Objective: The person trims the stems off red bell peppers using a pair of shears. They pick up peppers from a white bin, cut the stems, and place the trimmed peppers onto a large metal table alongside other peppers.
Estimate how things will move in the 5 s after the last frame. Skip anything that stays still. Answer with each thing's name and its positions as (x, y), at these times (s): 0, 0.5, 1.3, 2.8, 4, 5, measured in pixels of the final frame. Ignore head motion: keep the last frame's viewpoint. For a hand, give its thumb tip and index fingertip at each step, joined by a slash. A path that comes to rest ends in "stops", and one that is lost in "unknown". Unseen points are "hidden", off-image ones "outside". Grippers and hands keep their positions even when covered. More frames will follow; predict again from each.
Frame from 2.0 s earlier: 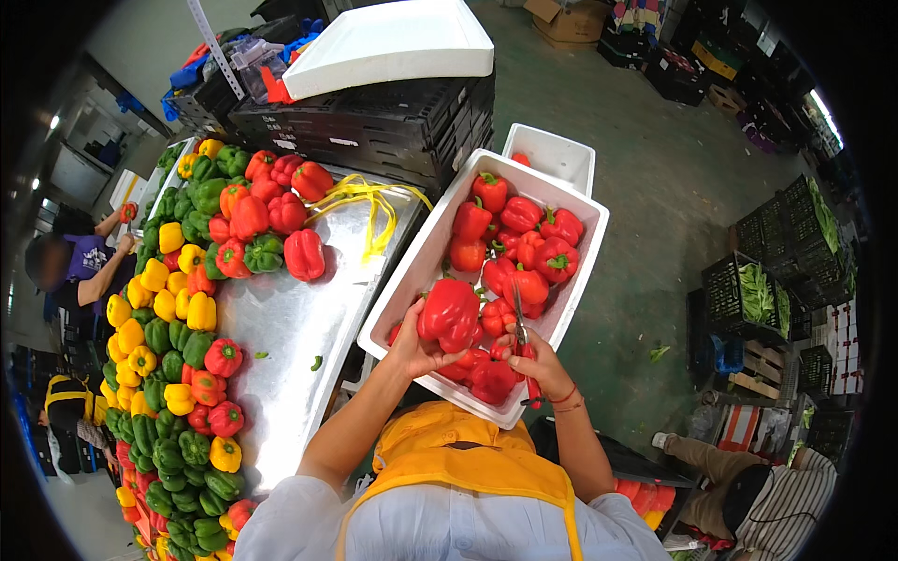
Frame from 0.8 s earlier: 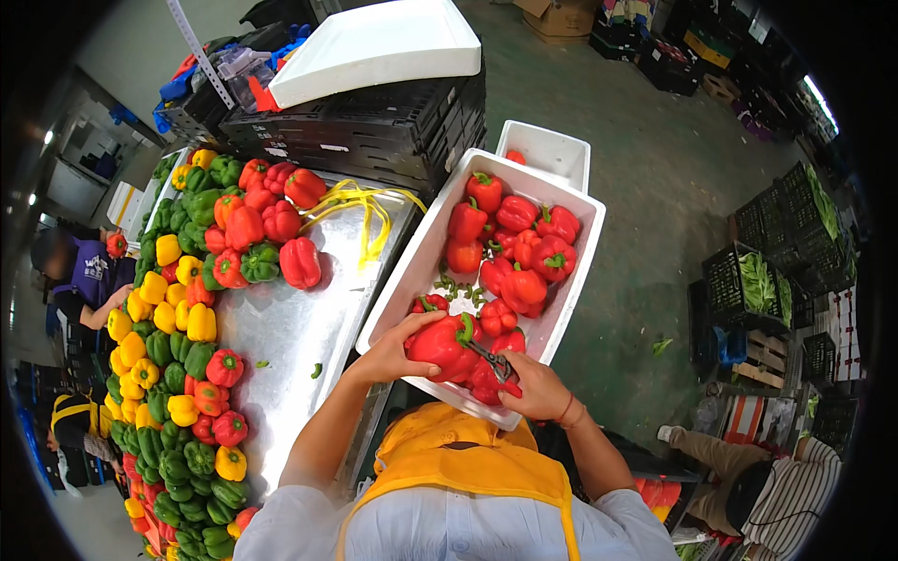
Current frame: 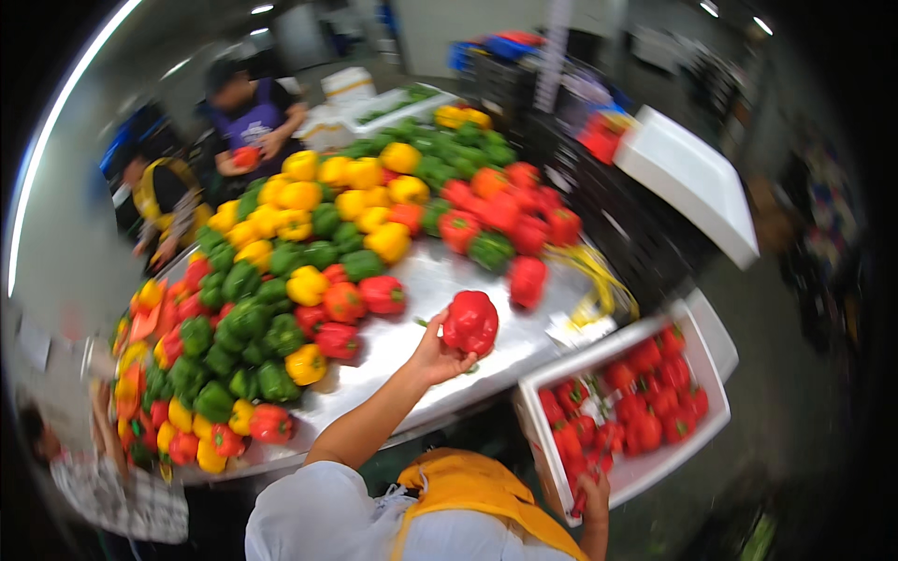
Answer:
red-handled shears: (584, 488) hidden hidden (612, 511) (607, 467) (582, 465)
red bell pepper: (470, 323) (202, 272) (176, 304) hidden hidden hidden
red bell pepper: (643, 432) hidden hidden (637, 425) (613, 429) (471, 313)
left hand: (447, 309)/(478, 320) (192, 269)/(203, 269) (172, 304)/(171, 301) (641, 437)/(633, 404) (596, 451)/(632, 416) (443, 300)/(472, 308)
right hand: (582, 478)/(587, 466) (578, 468)/(589, 461) (584, 483)/(602, 472) (600, 510)/(615, 499) (593, 482)/(607, 472) (569, 472)/(582, 460)

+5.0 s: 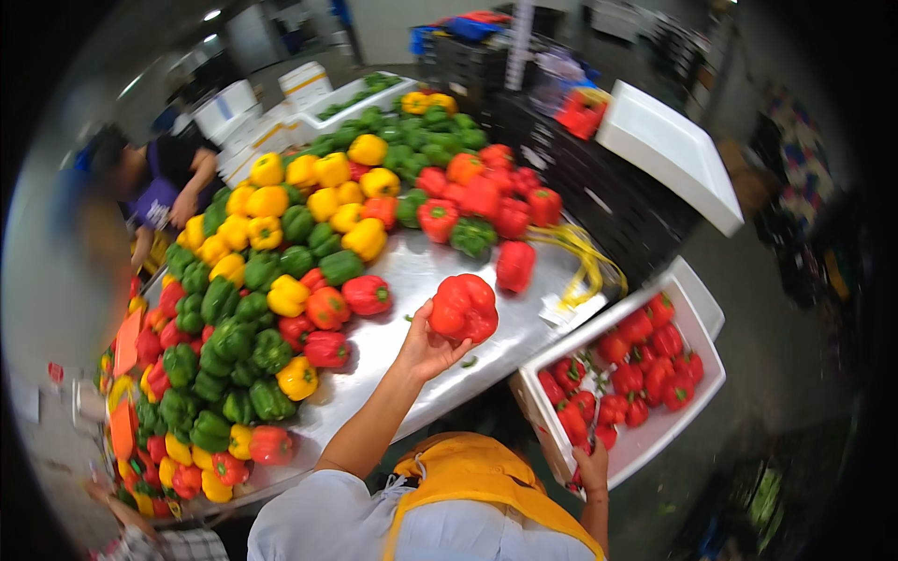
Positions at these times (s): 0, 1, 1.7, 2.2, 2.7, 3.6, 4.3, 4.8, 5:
red-handled shears: (588, 443) hidden (595, 472) (617, 484) (612, 486) (648, 441) (646, 433) (656, 436) (629, 448)
red bell pepper: (463, 309) (168, 316) hidden hidden hidden hidden hidden hidden hidden
red bell pepper: hidden hidden (586, 410) (586, 410) (586, 410) (647, 424) (639, 420) (630, 404) (636, 402)
left hand: (433, 299)/(463, 303) (174, 309)/(153, 308) (383, 254)/(387, 239) (587, 400)/(590, 384) (572, 424)/(587, 388) (626, 440)/(637, 399) (625, 416)/(623, 394) (616, 435)/(619, 367) (617, 434)/(629, 372)
right hand: (576, 451)/(587, 438) (587, 445)/(600, 438) (588, 463)/(599, 454) (608, 483)/(616, 469) (605, 486)/(613, 470) (645, 447)/(637, 425) (639, 441)/(640, 414) (638, 446)/(654, 417) (616, 460)/(627, 431)

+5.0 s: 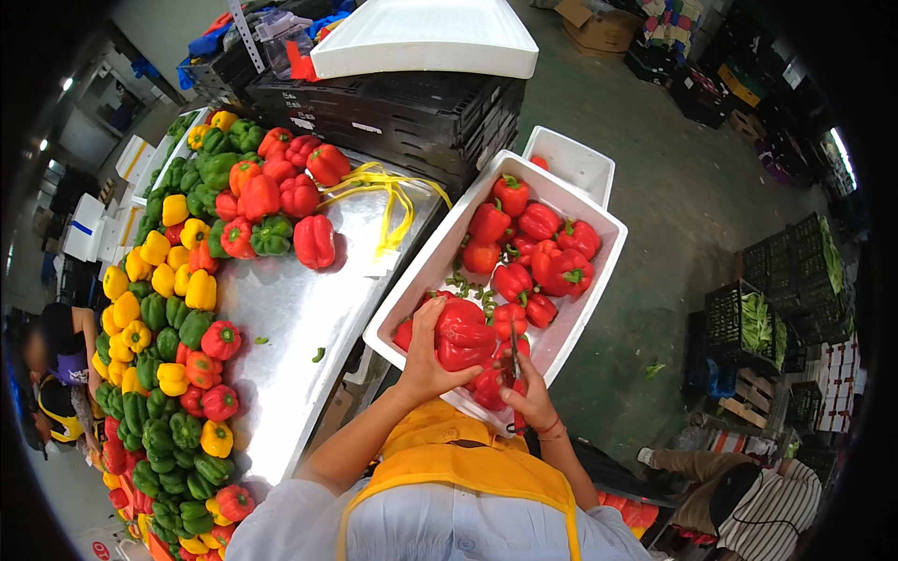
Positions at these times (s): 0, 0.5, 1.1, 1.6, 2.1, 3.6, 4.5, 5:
red-handled shears: (515, 369) (499, 378) (493, 363) (489, 353) (483, 354) hidden hidden (513, 393)
red bell pepper: (463, 334) (449, 326) (455, 327) (457, 316) (453, 316) (97, 409) (98, 410) hidden
left hand: (478, 368)/(443, 300) (425, 342)/(444, 300) (428, 324)/(459, 312) (448, 321)/(439, 294) (450, 340)/(431, 292) (89, 411)/(94, 412) (100, 389)/(98, 391) (359, 292)/(368, 279)
right hand: (504, 390)/(506, 351) (490, 404)/(493, 359) (487, 391)/(494, 355) (490, 381)/(503, 345) (486, 383)/(500, 344) (464, 366)/(472, 350) (474, 373)/(485, 354) (496, 399)/(505, 380)

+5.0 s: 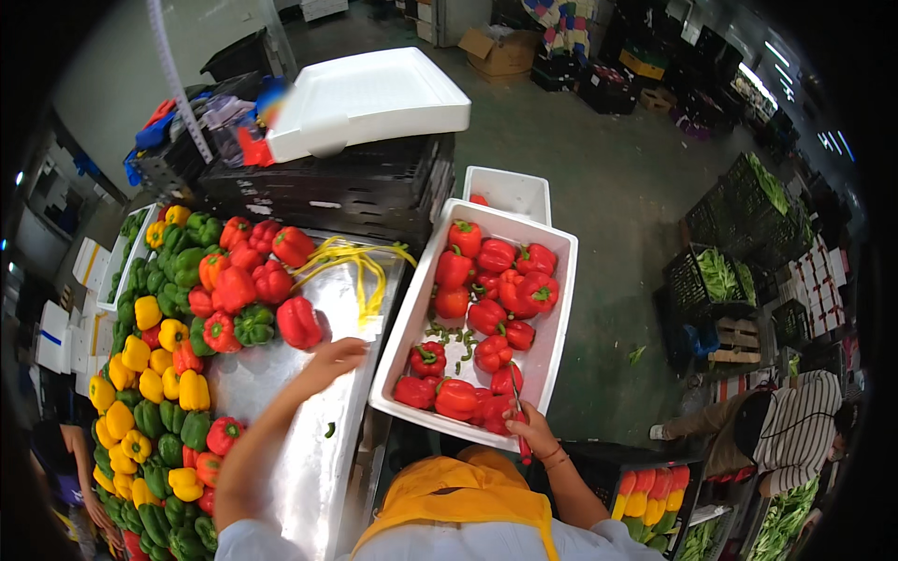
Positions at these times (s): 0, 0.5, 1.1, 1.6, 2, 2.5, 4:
red-handled shears: (519, 412) (534, 413) (532, 409) (515, 401) (480, 409) (475, 417) hidden
red bell pepper: (453, 268) (458, 261) (477, 279) (448, 338) (436, 388) (441, 408) outside
left hand: (356, 360)/(359, 346) (471, 284)/(442, 254) (469, 286)/(452, 273) (435, 339)/(428, 311) (436, 404)/(419, 347) (434, 417)/(438, 363) outside
right hand: (507, 422)/(508, 403) (530, 422)/(521, 407) (528, 422)/(519, 404) (509, 420)/(500, 394) (476, 438)/(480, 397) (474, 439)/(478, 412) (429, 394)/(429, 372)

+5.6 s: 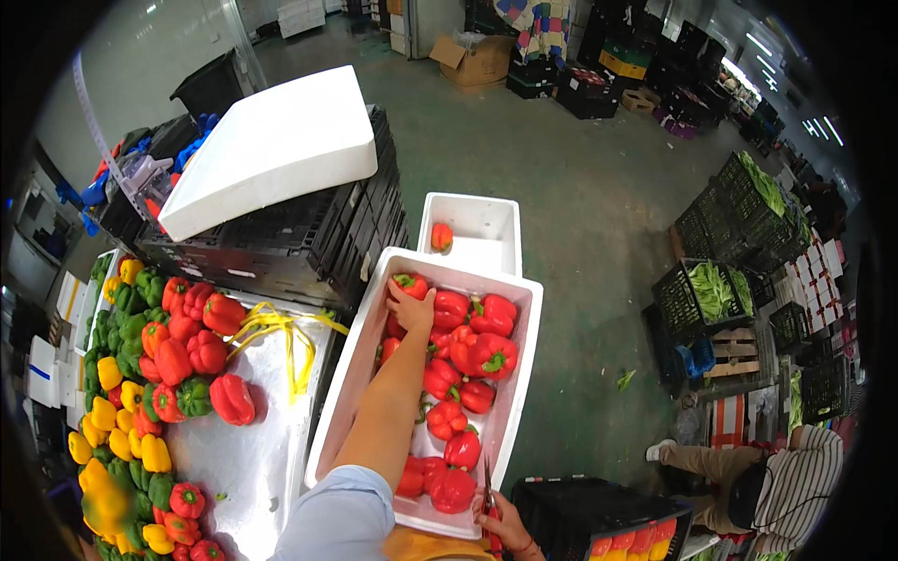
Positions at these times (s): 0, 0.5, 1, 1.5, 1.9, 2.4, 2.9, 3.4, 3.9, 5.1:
red-handled shears: (488, 502) (486, 479) (440, 452) (451, 459) (457, 475) (451, 467) (447, 459) (442, 453) (435, 461) (428, 461)
red bell pepper: (410, 289) (403, 361) (387, 451) (385, 456) (256, 470) outside hidden hidden hidden hidden
yellow bell pepper: (156, 453) (156, 453) (156, 453) (156, 453) (156, 453) (156, 453) (156, 453) (156, 453) (180, 518) (166, 523)
left hand: (433, 293)/(388, 282) (421, 379)/(395, 329) (408, 447)/(394, 393) (405, 457)/(390, 404) (274, 434)/(318, 424) (146, 539)/(158, 521) unknown
right hand: (476, 519)/(475, 494) (470, 492)/(481, 457) (436, 478)/(450, 442) (444, 480)/(452, 459) (447, 485)/(445, 472) (423, 481)/(424, 458) (441, 471)/(451, 451) (443, 473)/(446, 444) (432, 481)/(440, 453) (429, 482)/(432, 466)

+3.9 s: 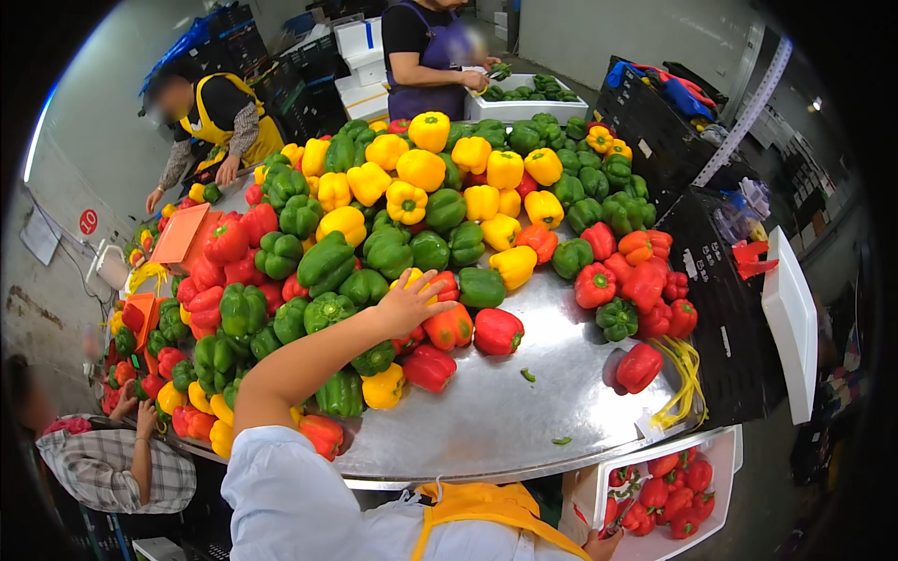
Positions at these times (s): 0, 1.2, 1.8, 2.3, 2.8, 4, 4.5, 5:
yellow bell pepper: (411, 289) (428, 292) stops
yellow bell pepper: (481, 202) (481, 202) (481, 202) (486, 206) (481, 200) (221, 382) (195, 373) (182, 394)
left hand: (418, 315)/(452, 301) (438, 292)/(437, 265) (471, 257)/(469, 230) (484, 222)/(494, 195) (455, 183)/(484, 191) (213, 393)/(218, 384) (183, 382)/(195, 380) (193, 388)/(205, 387)

